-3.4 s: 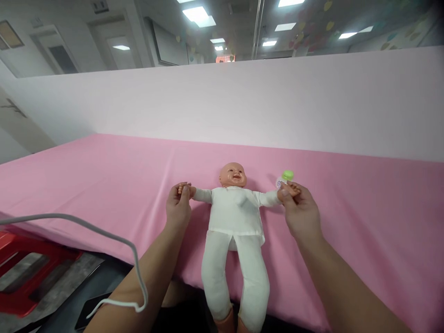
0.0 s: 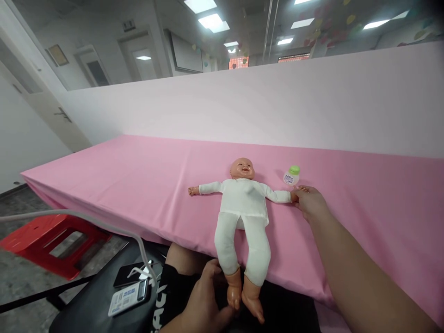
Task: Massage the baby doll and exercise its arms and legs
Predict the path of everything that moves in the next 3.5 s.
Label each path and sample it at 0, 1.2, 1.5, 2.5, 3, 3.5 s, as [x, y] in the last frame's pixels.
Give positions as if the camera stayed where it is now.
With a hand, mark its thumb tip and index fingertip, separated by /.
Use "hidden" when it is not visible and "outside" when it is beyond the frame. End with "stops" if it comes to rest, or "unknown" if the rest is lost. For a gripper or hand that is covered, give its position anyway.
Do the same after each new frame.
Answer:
left hand: [236, 307]/[229, 270] [194, 260]/[194, 238] [206, 237]/[209, 221] [208, 238]/[213, 226] [204, 273]/[207, 260] [205, 260]/[210, 243]

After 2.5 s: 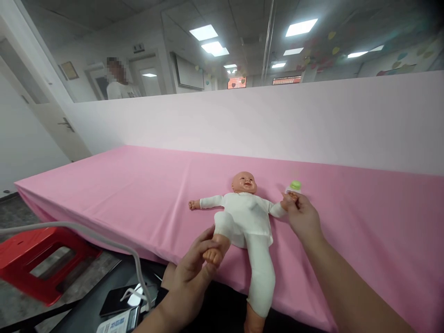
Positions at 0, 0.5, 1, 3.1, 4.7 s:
left hand: [213, 261]/[218, 246] [208, 302]/[211, 285] [209, 286]/[214, 266] [213, 260]/[220, 245] [203, 284]/[209, 270]

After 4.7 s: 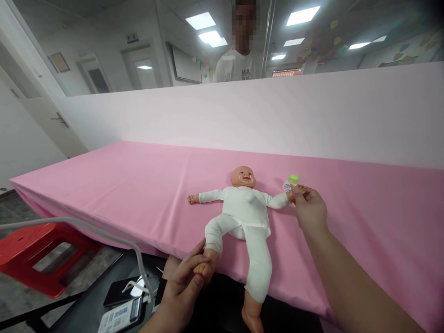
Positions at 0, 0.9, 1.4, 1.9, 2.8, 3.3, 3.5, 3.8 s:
left hand: [202, 274]/[208, 261] [214, 247]/[221, 236] [199, 275]/[206, 266] [200, 268]/[205, 255] [213, 249]/[219, 236] [199, 274]/[204, 264] [200, 273]/[206, 263] [202, 260]/[208, 246]
right hand: [294, 189]/[296, 189] [263, 203]/[259, 196] unknown

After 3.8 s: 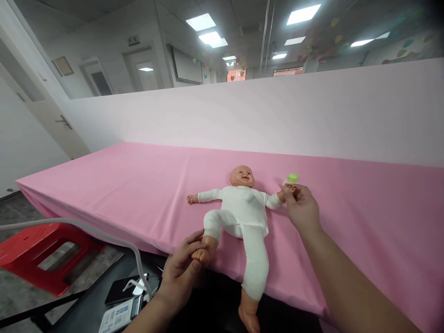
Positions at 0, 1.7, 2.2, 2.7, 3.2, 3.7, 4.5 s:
left hand: [199, 258]/[206, 244] [196, 270]/[201, 260] [218, 238]/[224, 226] [212, 248]/[219, 235] [201, 284]/[207, 267] [197, 289]/[203, 269] [198, 199]/[193, 201]
right hand: [285, 190]/[287, 187] [291, 190]/[292, 190] [252, 208]/[242, 201] [263, 199]/[260, 190] unknown

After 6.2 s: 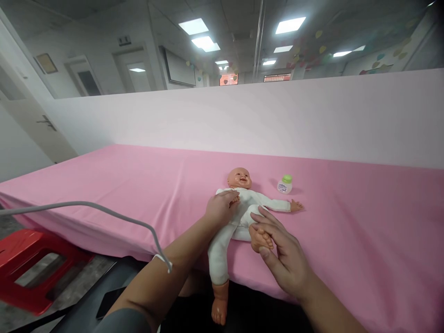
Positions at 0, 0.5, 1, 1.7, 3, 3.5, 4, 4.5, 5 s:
left hand: [238, 202]/[241, 194] [227, 194]/[228, 187] [196, 185]/[198, 186] [229, 195]/[230, 188] unknown
right hand: [259, 247]/[253, 226] [260, 258]/[256, 233] [261, 320]/[256, 283] [262, 270]/[256, 244] [258, 309]/[254, 281] [260, 264]/[254, 239] [252, 240]/[248, 222] [265, 293]/[258, 262] [257, 310]/[253, 280]

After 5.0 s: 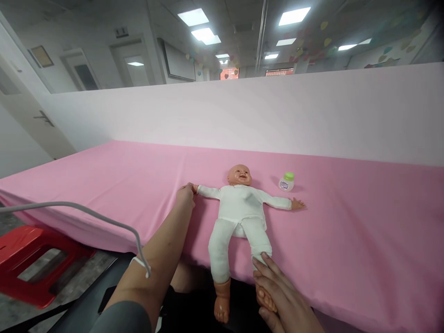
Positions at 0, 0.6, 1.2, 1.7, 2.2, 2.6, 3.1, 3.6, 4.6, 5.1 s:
left hand: [193, 185]/[193, 187] [231, 185]/[231, 179] [238, 197]/[241, 191] [197, 182]/[197, 182] [195, 183]/[195, 184] [222, 183]/[222, 178] [239, 201]/[244, 197] [198, 181]/[197, 181] [229, 186]/[228, 181] [231, 193]/[233, 187]
right hand: [258, 309]/[254, 279] [263, 260]/[256, 235] [258, 248]/[253, 227] [264, 305]/[258, 274] [263, 307]/[259, 275] [269, 271]/[263, 242] [258, 238]/[254, 221] [269, 294]/[262, 262] [265, 256]/[258, 233] [261, 245]/[255, 224]

